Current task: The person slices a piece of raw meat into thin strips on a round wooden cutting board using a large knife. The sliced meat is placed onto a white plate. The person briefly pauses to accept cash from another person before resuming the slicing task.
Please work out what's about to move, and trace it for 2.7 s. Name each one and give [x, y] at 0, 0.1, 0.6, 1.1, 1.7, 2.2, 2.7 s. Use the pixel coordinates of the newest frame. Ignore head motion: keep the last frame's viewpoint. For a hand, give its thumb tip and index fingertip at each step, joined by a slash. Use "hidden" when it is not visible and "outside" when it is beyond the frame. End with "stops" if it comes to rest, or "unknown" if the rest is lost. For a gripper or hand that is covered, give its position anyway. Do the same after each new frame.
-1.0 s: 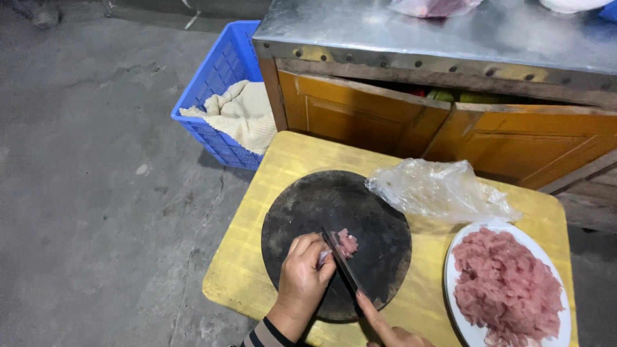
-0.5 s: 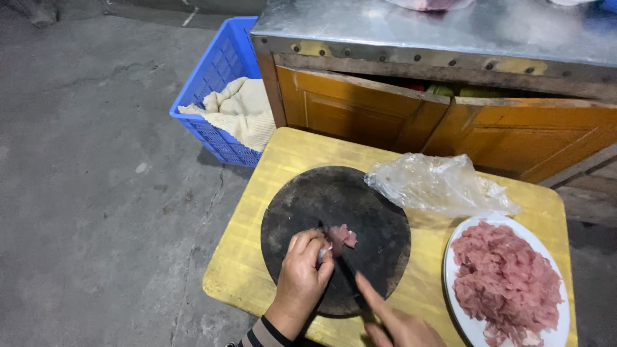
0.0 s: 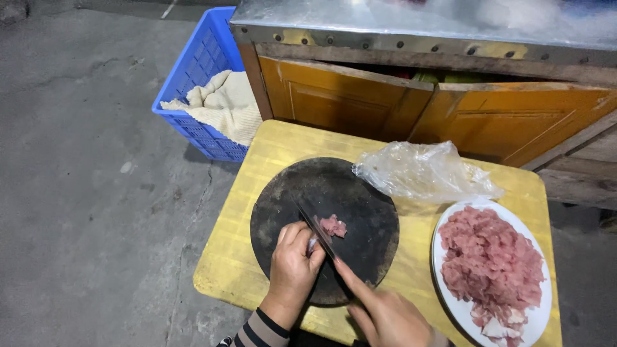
large dark kitchen knife: [323, 242] [335, 261] [335, 258] [339, 259] [326, 246] [334, 254] [342, 262]
right hand: [351, 310]/[338, 258] [360, 327]/[344, 272] [356, 321]/[343, 268] [364, 319]/[351, 265] [354, 315]/[340, 263] unknown

